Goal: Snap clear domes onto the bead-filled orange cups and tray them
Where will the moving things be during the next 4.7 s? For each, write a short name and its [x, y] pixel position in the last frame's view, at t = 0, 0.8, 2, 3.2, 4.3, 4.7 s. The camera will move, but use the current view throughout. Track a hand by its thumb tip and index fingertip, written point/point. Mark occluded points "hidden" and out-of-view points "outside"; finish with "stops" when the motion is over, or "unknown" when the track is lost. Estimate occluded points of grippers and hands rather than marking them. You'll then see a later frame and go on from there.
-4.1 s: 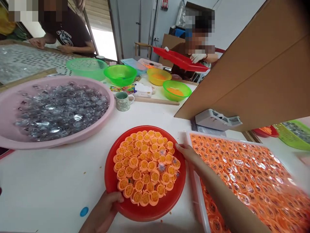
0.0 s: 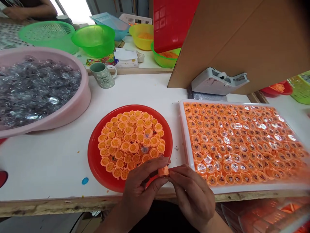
left hand: [165, 177]/[168, 163] [169, 174]/[167, 158] [167, 174]/[169, 162] [166, 171]/[166, 157] [170, 176]/[170, 167] [170, 176]/[172, 169]
right hand: [176, 180]/[168, 176] [173, 175]/[166, 171] [172, 173]/[169, 172] [171, 173]/[168, 172] [173, 174]/[172, 176] [175, 175]/[171, 176]

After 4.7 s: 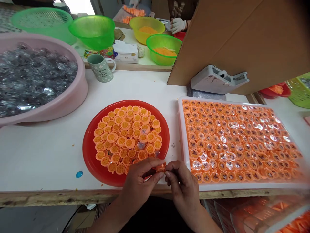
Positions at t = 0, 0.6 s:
right hand: [169, 171]/[165, 172] [169, 172]/[168, 160]

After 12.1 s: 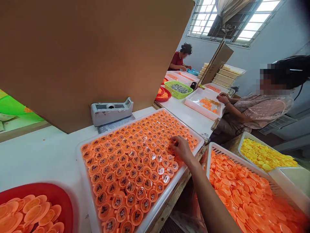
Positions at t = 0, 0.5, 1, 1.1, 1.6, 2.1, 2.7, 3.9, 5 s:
right hand: [173, 145]/[171, 141] [172, 145]/[172, 142] [174, 167]/[175, 163] [148, 197]/[150, 186] outside outside outside outside outside

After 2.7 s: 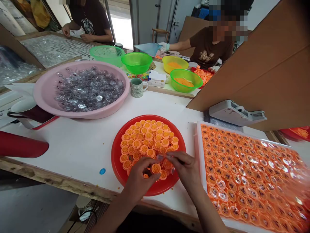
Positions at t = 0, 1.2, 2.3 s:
bead-filled orange cup: [156, 169] [169, 171] [177, 175]
clear plastic dome: [168, 156] [184, 177] [178, 173]
left hand: [158, 173]/[158, 164] [171, 170]/[171, 165] [181, 181]/[182, 171]
right hand: [169, 156]/[166, 155] [186, 176]/[185, 175] [181, 175]/[182, 178]

